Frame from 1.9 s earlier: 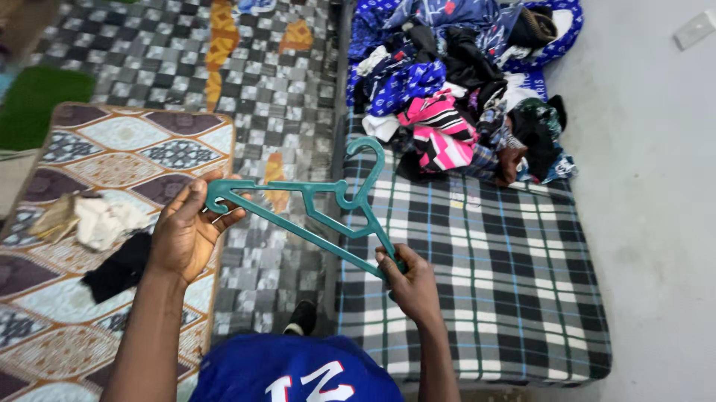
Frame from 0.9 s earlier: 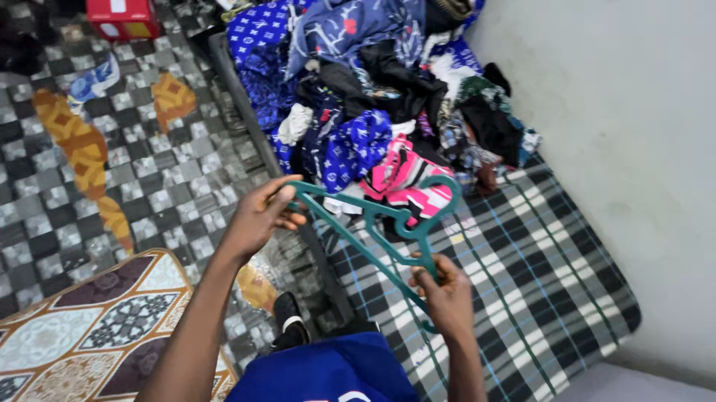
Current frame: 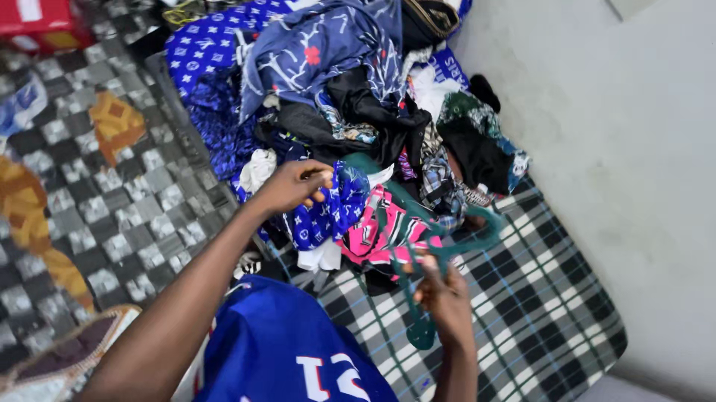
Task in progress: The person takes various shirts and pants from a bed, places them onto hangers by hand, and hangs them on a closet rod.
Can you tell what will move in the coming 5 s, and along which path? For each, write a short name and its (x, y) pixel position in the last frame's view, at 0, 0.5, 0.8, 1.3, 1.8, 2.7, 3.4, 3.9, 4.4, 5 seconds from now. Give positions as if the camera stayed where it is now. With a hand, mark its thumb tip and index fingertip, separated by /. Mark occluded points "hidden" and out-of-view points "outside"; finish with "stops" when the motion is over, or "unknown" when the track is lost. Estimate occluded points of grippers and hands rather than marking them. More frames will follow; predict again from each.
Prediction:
green plastic hanger: (420, 232) (449, 188) (411, 185) (402, 201) (402, 209) (450, 290) (503, 367) (410, 292) (467, 234) (425, 252)
large black satin garment: (364, 112) (364, 112) (356, 116) (358, 118) (406, 131) (398, 239) (403, 242) (371, 165) (374, 156) (374, 156)
left hand: (326, 177)/(332, 173) (338, 101)/(332, 103) (340, 95)/(329, 78) (351, 125)/(341, 122) (359, 156)/(373, 158) (345, 184)/(350, 192) (345, 145)/(366, 144) (261, 117)/(270, 118) (406, 120)/(408, 125) (458, 136)/(456, 134)
right hand: (423, 263)/(413, 259) (426, 206)/(428, 201) (384, 206)/(385, 201) (379, 212)/(383, 211) (383, 217)/(386, 215) (384, 278)/(405, 266) (476, 319)/(488, 308) (398, 280)/(403, 288) (449, 227)/(453, 222) (400, 253)/(400, 246)

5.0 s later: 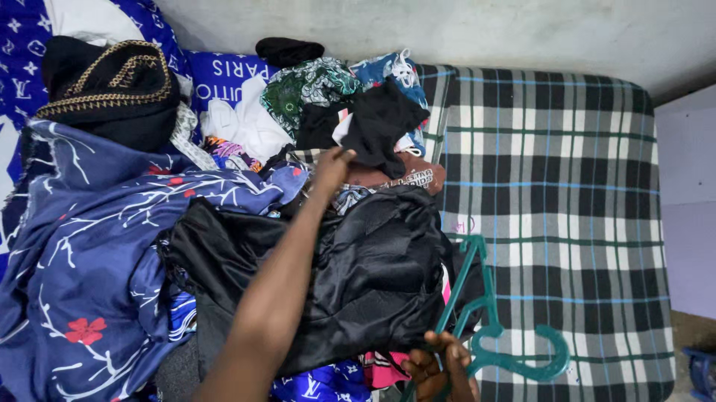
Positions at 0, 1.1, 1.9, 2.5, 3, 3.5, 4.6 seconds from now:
green plastic hanger: (472, 318) outside outside outside outside outside outside
small black V-neck top: (383, 123) outside outside outside outside outside outside
left hand: (356, 155)/(350, 149) outside outside outside outside outside outside
right hand: (460, 354)/(448, 339) outside outside outside outside outside outside

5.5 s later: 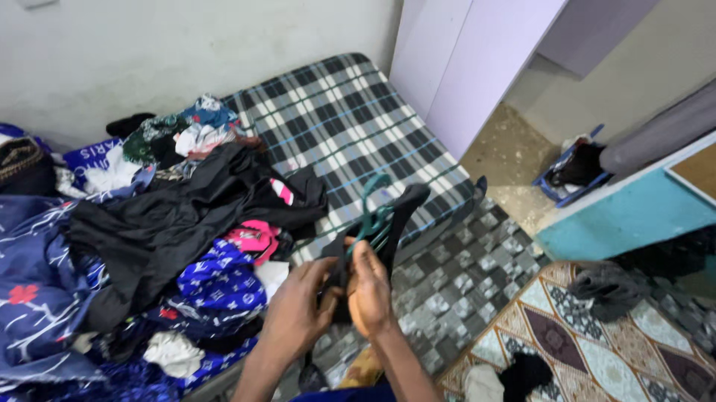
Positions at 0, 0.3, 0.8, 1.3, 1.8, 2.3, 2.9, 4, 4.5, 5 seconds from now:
green plastic hanger: (371, 229) (429, 199) (522, 143) (566, 51) (661, 2) outside outside outside outside outside
small black V-neck top: (358, 251) (403, 261) (475, 192) (526, 120) (603, 50) (698, 32) outside outside outside outside
left hand: (340, 293)/(331, 265) (383, 235)/(372, 223) (487, 163)/(475, 158) (538, 57)/(524, 53) outside outside outside outside outside outside
right hand: (364, 248)/(342, 241) (472, 214)/(454, 204) (574, 143)/(571, 131) (663, 87)/(669, 86) outside outside outside outside outside outside

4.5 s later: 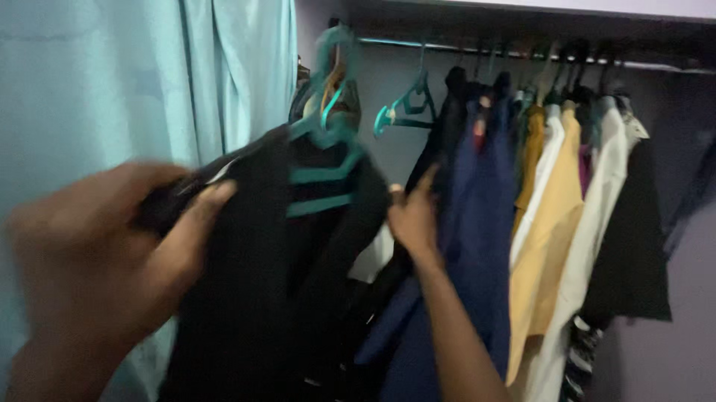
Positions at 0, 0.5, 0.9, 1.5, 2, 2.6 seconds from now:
green plastic hanger: (324, 162) (443, 68) (434, 50) (426, 155) stops
small black V-neck top: (268, 290) (378, 227) (393, 202) (406, 245) stops
green plastic hanger: (333, 103) (333, 103) (333, 103) (333, 103) (350, 129) (388, 108)
left hand: (219, 193)/(191, 188) (396, 86)/(385, 76) (406, 82)/(404, 65) (363, 160)/(377, 120) (240, 165)/(248, 137) (255, 165)/(274, 151)
right hand: (394, 188)/(434, 166) (404, 197)/(449, 177) (391, 203)/(422, 167) (389, 175)/(383, 153) (319, 146)/(348, 134) (368, 122)/(379, 109)

